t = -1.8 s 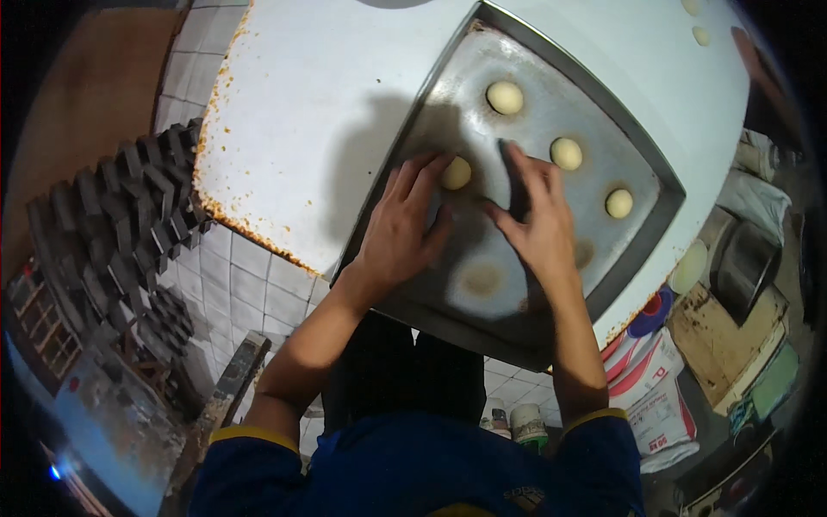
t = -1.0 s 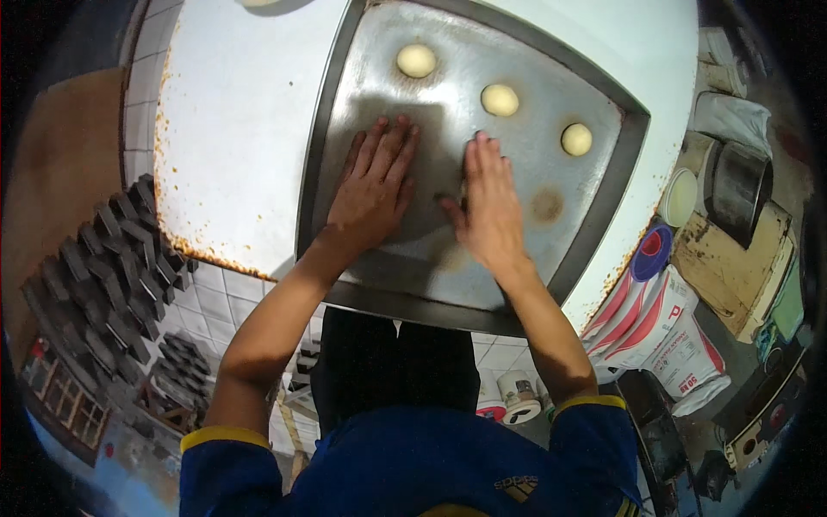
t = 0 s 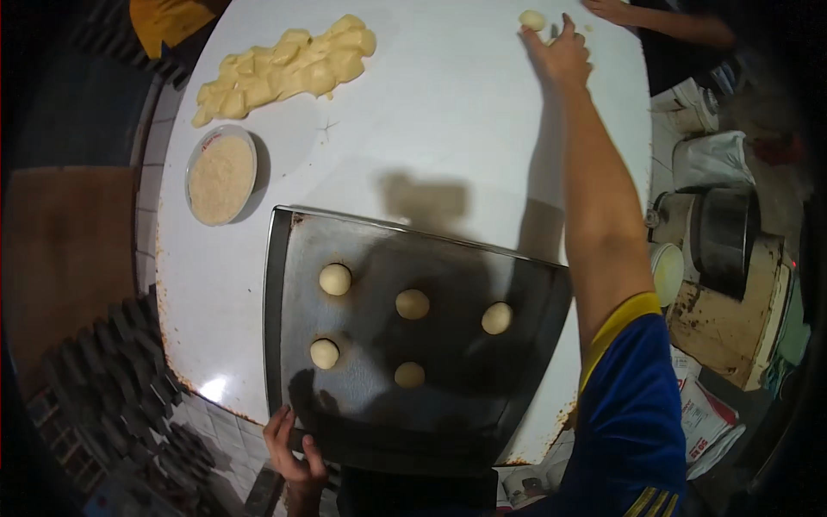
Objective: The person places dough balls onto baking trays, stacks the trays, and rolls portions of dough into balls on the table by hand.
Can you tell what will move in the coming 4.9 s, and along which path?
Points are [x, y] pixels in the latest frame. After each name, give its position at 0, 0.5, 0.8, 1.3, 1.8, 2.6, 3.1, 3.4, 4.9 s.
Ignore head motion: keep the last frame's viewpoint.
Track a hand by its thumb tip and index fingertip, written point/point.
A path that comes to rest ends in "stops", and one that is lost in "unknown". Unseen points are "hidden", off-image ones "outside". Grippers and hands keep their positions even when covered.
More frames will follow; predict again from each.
dough ball: [532, 21] [460, 250] [389, 420] [315, 414] hidden hidden [322, 409] stops
dough ball: [538, 164] [474, 340] [430, 427] hidden hidden hidden [402, 425] stops
dough ball: hidden hidden hidden hidden hidden hidden [533, 31] [533, 31] [478, 381]
left hand: [307, 434]/[292, 412] [290, 425]/[278, 402] [288, 418]/[276, 394] [312, 425]/[305, 399] [347, 401]/[346, 373] [345, 420]/[356, 393] [272, 328]/[257, 291] [240, 309]/[229, 287] [258, 306]/[250, 285]
right hand: [533, 34]/[566, 23] [560, 65]/[576, 45] [397, 431]/[387, 404] [356, 434]/[335, 412] [370, 424]/[363, 400] [390, 438]/[373, 410] [544, 108]/[572, 79] [517, 42]/[553, 21] [437, 407]/[489, 393]

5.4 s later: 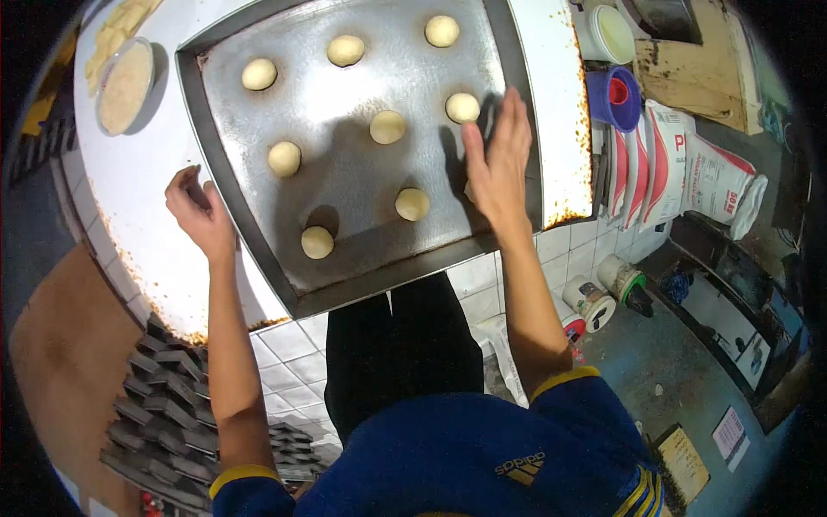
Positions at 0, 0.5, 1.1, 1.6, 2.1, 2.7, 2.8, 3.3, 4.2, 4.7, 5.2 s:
grey metal baking tray: [366, 142] [366, 142] [368, 129] [359, 137] [345, 395] outside outside [170, 505] [165, 500] stops
stained metal baking tray: hidden hidden hidden hidden [425, 414] [425, 414] [425, 414] [425, 414] [422, 391] [418, 415] [343, 364]
dough ball: [284, 159] [284, 159] [284, 159] [280, 191] [348, 445] outside outside [187, 506] hidden hidden hidden
dough ball: [386, 127] [386, 127] [386, 127] [375, 143] [362, 415] outside outside [165, 511] hidden hidden hidden
dough ball: [317, 242] [317, 242] [317, 242] [322, 264] [415, 445] outside outside [202, 498] hidden hidden hidden
dough ball: [412, 204] [412, 204] [412, 204] [410, 215] [436, 416] outside outside [172, 504] hidden hidden hidden
dough ball: [463, 107] [463, 107] [463, 107] [451, 117] [375, 392] outside outside outside hidden hidden hidden
dough ball: [470, 190] [470, 190] [470, 190] [477, 192] [465, 392] outside outside [158, 513] hidden hidden hidden
left hand: [205, 186]/[188, 169] [212, 179]/[197, 161] [287, 265]/[257, 243] [297, 295]/[267, 269] [424, 464]/[395, 466] outside outside outside/[216, 516] [421, 367]/[418, 358] [454, 397]/[451, 389] [383, 418]/[372, 407]
right hand: [456, 124]/[513, 94] [435, 84]/[468, 47] [495, 143]/[534, 110] [511, 177]/[512, 144] [478, 304]/[449, 262] outside/[173, 493] [157, 515]/[136, 491] [113, 471]/[106, 455] [356, 366]/[362, 337] [421, 370]/[427, 343] [500, 286]/[468, 284]

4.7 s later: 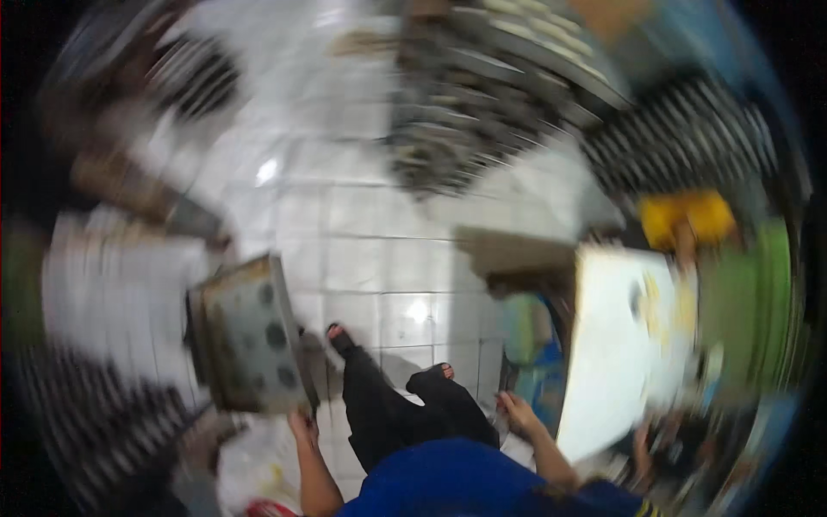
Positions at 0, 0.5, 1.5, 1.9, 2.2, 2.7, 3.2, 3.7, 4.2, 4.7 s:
stained metal baking tray: [252, 339] [555, 348] [589, 377] stops
dough ball: hidden [642, 385] [642, 385] [642, 385] [642, 385] [638, 390] [609, 368] [614, 375] stops
dough ball: hidden [656, 369] [656, 369] [656, 369] [656, 369] [656, 369] [656, 369] [656, 369] [636, 364] [607, 356]
dough ball: hidden hidden hidden hidden [651, 368] [651, 368] [651, 368] [651, 368] [630, 375] [601, 385]
left hand: [293, 400]/[298, 397] [463, 353]/[461, 340] [592, 330]/[600, 320] [639, 366]/[648, 361] [636, 378]/[645, 375] [644, 377]/[647, 377] [609, 351]/[620, 350] [645, 363]/[654, 362] [651, 372]/[654, 367] [601, 355]/[608, 351]
right hand: [501, 393]/[496, 397] [573, 426]/[555, 415] [572, 432]/[573, 436] [629, 397]/[630, 401] [633, 384]/[638, 391] [636, 386]/[637, 385] [607, 369]/[616, 365] [651, 369]/[655, 368] [652, 376]/[654, 374] [599, 390]/[605, 382]

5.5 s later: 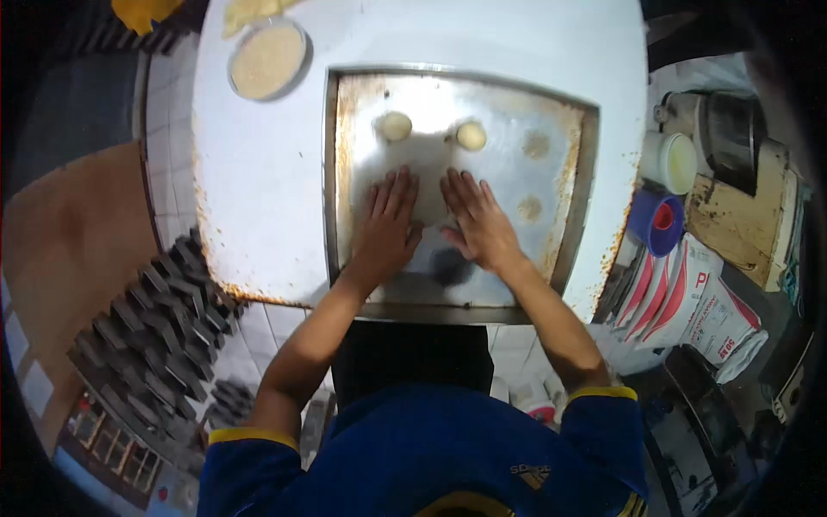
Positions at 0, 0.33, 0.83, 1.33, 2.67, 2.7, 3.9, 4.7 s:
stained metal baking tray: [455, 194] [455, 194] [468, 180] [453, 190] [305, 214] stops
dough ball: [395, 127] [395, 127] [395, 127] [400, 142] [240, 161] stops
dough ball: [470, 136] [470, 136] [470, 136] [469, 154] [295, 162] stops
dough ball: [401, 200] [400, 201] [400, 201] [398, 210] [247, 224] stops
dough ball: [472, 204] [470, 201] [470, 201] [465, 209] [300, 222] stops
clear plastic bucket with blue contents: [517, 312] [517, 312] [517, 312] [517, 312] [533, 331] [535, 329] [570, 308] hidden
left hand: [418, 226]/[410, 176] [365, 244]/[369, 213] [334, 257]/[330, 246] [345, 286]/[336, 258] [417, 422]/[418, 418] [417, 418]/[418, 414] [575, 263]/[559, 243] [595, 211]/[540, 220]
right hand: [447, 228]/[453, 179] [529, 232]/[548, 198] [545, 288]/[572, 274] [538, 286]/[549, 260] [501, 354]/[498, 339] [520, 359]/[519, 345] [683, 271]/[681, 264] unknown

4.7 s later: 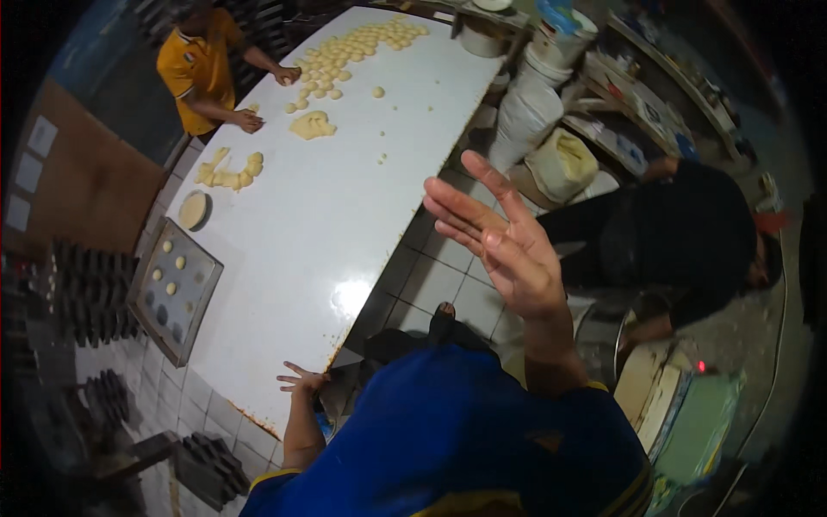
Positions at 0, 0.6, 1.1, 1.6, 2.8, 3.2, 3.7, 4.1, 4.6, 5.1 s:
dough ball: [377, 92] [377, 92] [377, 92] [377, 92] [333, 212] [350, 232] [321, 231] [324, 230] [328, 228] [332, 225]
dough ball: hidden hidden hidden hidden hidden [333, 296] hidden hidden hidden [311, 283]
left hand: [331, 378]/[282, 363] [346, 364]/[292, 355] [345, 366]/[290, 355] [339, 311]/[302, 312] [329, 264]/[319, 259] [336, 288]/[325, 282] [324, 268]/[315, 266] [320, 265]/[309, 264] [330, 274]/[320, 271] [311, 275]/[303, 272]
right hand: [487, 233]/[469, 158] [330, 160]/[324, 109] [347, 125]/[324, 107] [370, 138]/[371, 133] [340, 222]/[333, 219] [352, 246]/[349, 241] [324, 243]/[324, 239] [324, 247]/[322, 242] [328, 257]/[329, 253] [330, 237]/[332, 233]

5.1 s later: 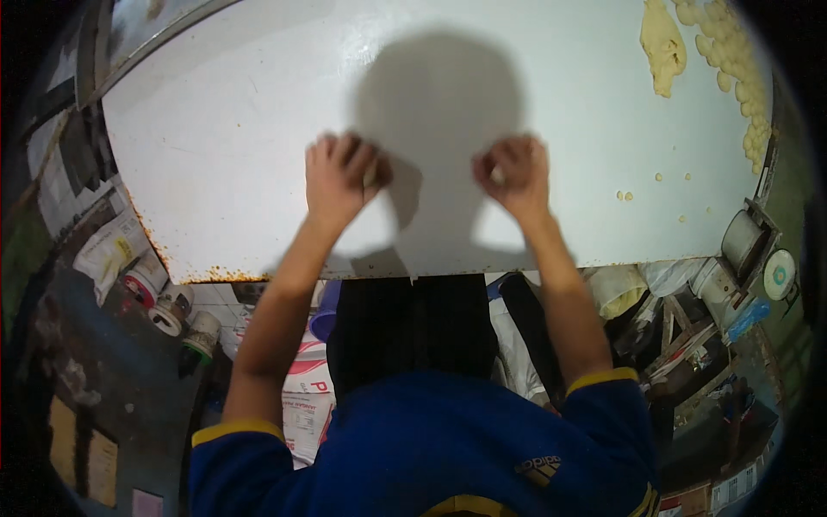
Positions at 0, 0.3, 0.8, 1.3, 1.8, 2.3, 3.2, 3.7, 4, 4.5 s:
dough ball: [499, 173] [473, 181] [492, 142] [481, 100] [466, 56] [448, 11] stops
dough ball: [370, 173] [369, 160] [369, 137] [374, 98] [382, 54] [392, 6] outside stops
dough ball: hidden hidden hidden hidden hidden hidden outside [447, 104] [351, 195] hidden
dough ball: hidden hidden hidden hidden hidden hidden [656, 13] [557, 109] [492, 173] [473, 131]
left hand: [384, 157]/[380, 144] [402, 172]/[398, 161] [388, 131]/[384, 121] [407, 121]/[401, 111] [408, 115]/[406, 99] [384, 39]/outside [510, 122]/[492, 58] [399, 157]/[388, 134] [364, 185]/[357, 172] [389, 136]/[377, 122]
right hand: [472, 155]/[481, 161] [446, 171]/[456, 172] [463, 128]/[475, 133] [431, 113]/[447, 115] [427, 113]/[438, 104] [443, 38]/[433, 7] [630, 7]/outside [431, 151]/[440, 135] [461, 161]/[472, 158] [441, 122]/[453, 124]

